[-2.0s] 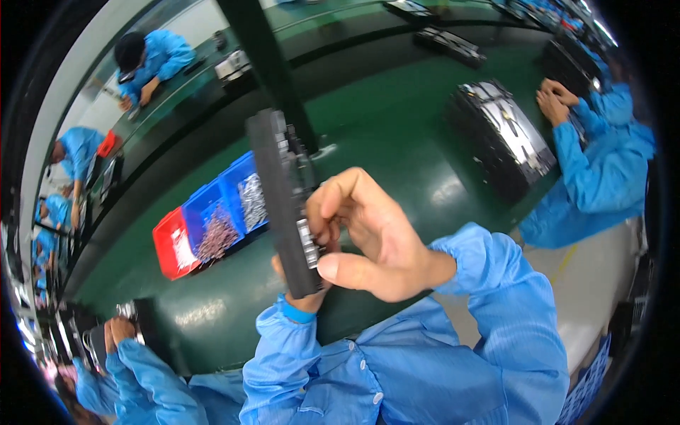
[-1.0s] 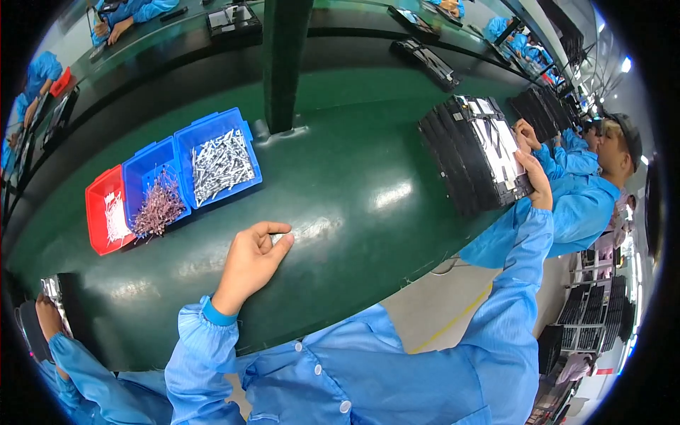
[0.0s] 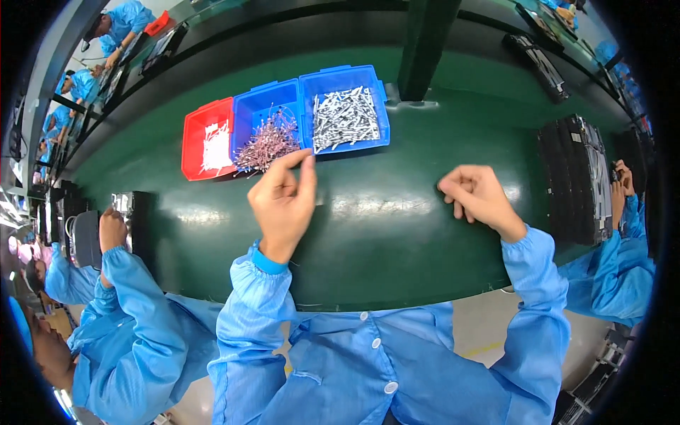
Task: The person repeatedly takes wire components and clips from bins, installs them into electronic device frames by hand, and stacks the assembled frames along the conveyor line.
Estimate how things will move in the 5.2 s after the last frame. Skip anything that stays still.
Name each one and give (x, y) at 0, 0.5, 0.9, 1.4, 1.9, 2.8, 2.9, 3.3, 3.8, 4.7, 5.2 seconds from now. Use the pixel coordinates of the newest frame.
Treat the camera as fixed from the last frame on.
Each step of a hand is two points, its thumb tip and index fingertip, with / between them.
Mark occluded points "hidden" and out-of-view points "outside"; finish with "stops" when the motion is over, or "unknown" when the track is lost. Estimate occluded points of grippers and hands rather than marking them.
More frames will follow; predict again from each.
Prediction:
black tablet frame: (537, 66) (537, 66) (537, 66) (537, 66) (537, 66) (537, 66) (537, 66) (537, 66) (496, 46) (488, 117) (454, 217)
thin pink wire: hidden (259, 172) (270, 173) (368, 180) (398, 186) (403, 186) (403, 187) (409, 187) (413, 184) (412, 187) (428, 204)
left hand: (310, 162)/(306, 154) (262, 177)/(255, 170) (252, 176)/(248, 171) (349, 182)/(354, 173) (386, 191)/(387, 178) (387, 191)/(388, 181) (386, 191)/(389, 182) (390, 188)/(389, 180) (396, 189)/(394, 181) (396, 190)/(394, 182) (415, 209)/(416, 201)
right hand: (449, 180)/(448, 185) (421, 149)/(420, 155) (420, 151)/(420, 156) (404, 181)/(402, 160) (406, 194)/(408, 188) (409, 191)/(413, 188) (415, 186)/(418, 183) (513, 86)/(517, 87) (515, 67)/(508, 73) (511, 162)/(510, 188) (444, 317)/(444, 312)

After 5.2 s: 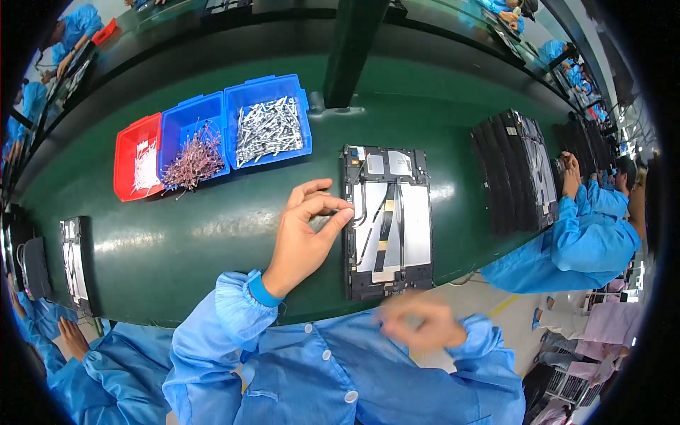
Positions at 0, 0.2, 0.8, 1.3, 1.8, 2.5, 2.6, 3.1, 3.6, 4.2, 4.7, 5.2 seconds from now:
black tablet frame: (388, 221) (390, 224) (356, 258) (347, 264) stops
thin pink wire: (359, 210) (364, 213) (324, 239) (309, 241) (312, 232) (303, 235) (302, 235) (300, 235) (300, 236) (309, 234) hidden hidden
left hand: (346, 216)/(347, 208) (353, 219)/(354, 211) (314, 247)/(315, 237) (295, 247)/(297, 237) (300, 258)/(282, 221) (295, 235)/(291, 232) (295, 236)/(290, 234) (295, 238)/(289, 237) (293, 238)/(289, 237) (297, 240)/(292, 235) (312, 236)/(303, 229) (313, 223)/(305, 221)
right hand: (390, 319)/(388, 315) (424, 178)/(428, 157) (362, 199)/(375, 181) (318, 255)/(319, 231) (326, 240)/(327, 233) (319, 244)/(326, 237) (319, 244)/(324, 238) (317, 241)/(320, 234) (317, 243)/(320, 236) (328, 242)/(329, 235) (341, 191)/(344, 186) (292, 134)/(290, 128)

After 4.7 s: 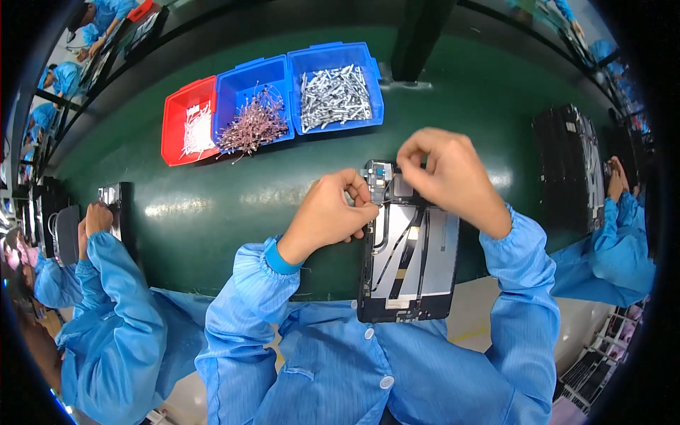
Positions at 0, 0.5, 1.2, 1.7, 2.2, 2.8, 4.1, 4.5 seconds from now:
black tablet frame: (410, 242) (410, 242) (410, 242) (410, 242) (410, 242) (410, 242) (417, 120) (395, 116)
small silver clip strip: hidden hidden (371, 187) (374, 178) (371, 191) (426, 148) (559, 165) (479, 183)
left hand: (373, 210)/(364, 202) (377, 197)/(367, 194) (364, 174)/(371, 192) (362, 171)/(367, 177) (358, 181)/(363, 191) (186, 140)/(200, 132) (419, 169)/(419, 168) (413, 179)/(417, 161)
right hand: (410, 165)/(412, 161) (357, 104)/(354, 98) (382, 192)/(377, 185) (388, 180)/(387, 167) (383, 198)/(381, 190) (430, 156)/(431, 152) (564, 170)/(561, 167) (482, 192)/(491, 188)

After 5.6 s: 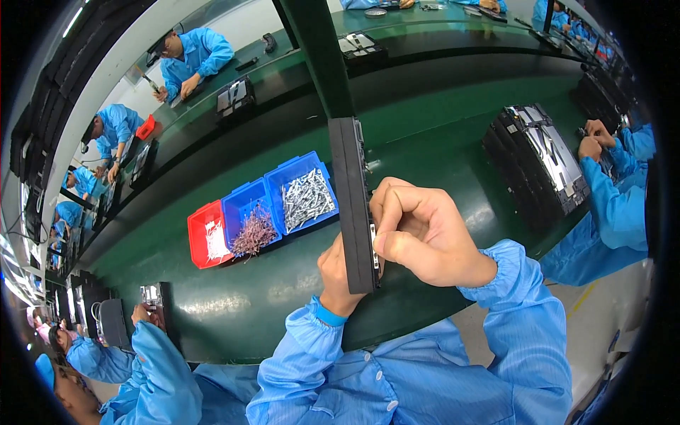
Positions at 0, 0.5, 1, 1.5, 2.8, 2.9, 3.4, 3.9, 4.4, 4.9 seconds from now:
black tablet frame: (354, 205) (356, 204) (362, 207) (381, 229) (559, 147) (555, 147) (544, 147) stops
thin pink wire: hidden hidden hidden hidden hidden hidden hidden hidden (246, 256) (321, 230)
left hand: (380, 245)/(369, 227) (383, 245)/(372, 227) (380, 246)/(368, 219) (357, 252)/(356, 239) (370, 265)/(370, 259) (367, 266)/(366, 259) (314, 240)/(311, 234) (255, 262)/(242, 253) (244, 258)/(241, 257) (307, 242)/(304, 231)
right hand: (379, 248)/(389, 247) (380, 231)/(382, 219) (389, 271)/(391, 227) (433, 229)/(419, 205) (579, 150)/(576, 153) (578, 147)/(577, 146) (422, 220)/(430, 226) (374, 192)/(386, 199) (374, 193)/(385, 201) (362, 208)/(362, 203)

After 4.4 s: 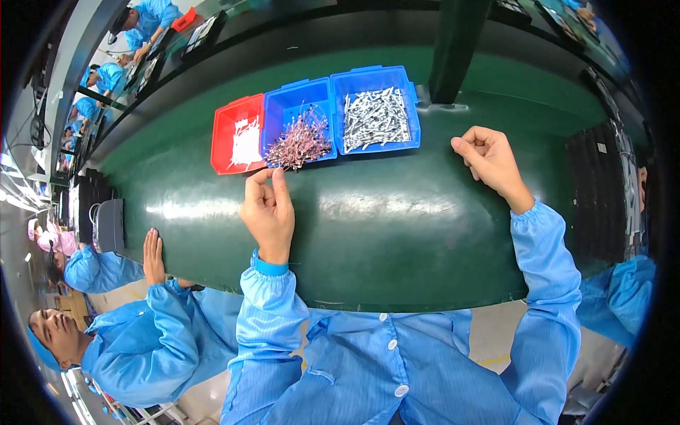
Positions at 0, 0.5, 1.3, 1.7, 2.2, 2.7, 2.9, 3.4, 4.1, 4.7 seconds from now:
thin pink wire: (280, 169) (395, 163) (424, 190) (426, 190) (424, 180) (425, 187) (428, 189) (431, 190) (418, 180) (434, 189)
left hand: (278, 172)/(274, 170) (373, 173)/(372, 158) (411, 194)/(415, 180) (418, 197)/(423, 183) (401, 183)/(403, 169) (413, 191)/(416, 178) (410, 191)/(416, 179) (413, 195)/(415, 177) (395, 182)/(396, 174) (411, 191)/(411, 182)
right hand: (455, 140)/(462, 153) (451, 154)/(449, 148) (433, 197)/(438, 193) (431, 197)/(437, 193) (441, 193)/(448, 184) (431, 197)/(435, 190) (433, 196)/(436, 191) (434, 197)/(440, 192) (477, 163)/(484, 162) (626, 245)/(609, 234)

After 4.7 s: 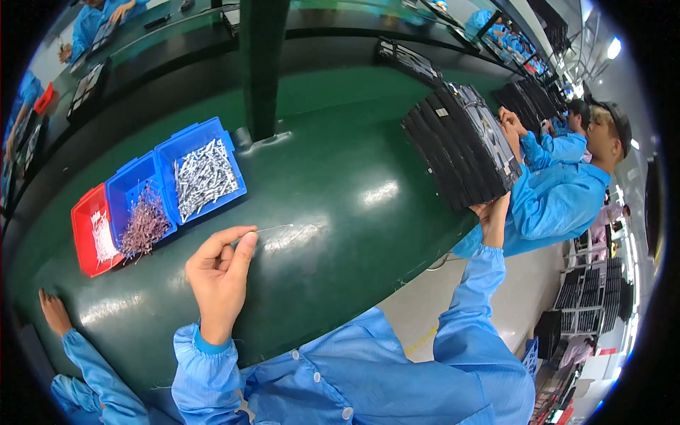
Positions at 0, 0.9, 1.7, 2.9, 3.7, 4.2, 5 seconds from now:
black tablet frame: (487, 133) (326, 27) (318, 26) hidden hidden hidden hidden
black tablet frame: (409, 61) (409, 61) (386, 56) (325, 260) (304, 286) stops
stack of black tablet frames: (461, 147) (324, 57) (319, 59) hidden hidden hidden hidden
thin pink wire: (273, 227) (275, 227) (285, 226) (318, 260) (278, 276) (262, 276) (255, 270)
left hand: (251, 238)/(250, 229) (259, 235)/(257, 229) (267, 235)/(264, 227) (307, 267)/(305, 257) (270, 286)/(264, 275) (258, 286)/(253, 274) (247, 273)/(245, 274)
right hand: (506, 180)/(483, 180) (369, 67)/(361, 79) (409, 70)/(411, 77) (375, 348)/(344, 359) (302, 211)/(311, 186) (277, 283)/(274, 275) (268, 274)/(269, 268)

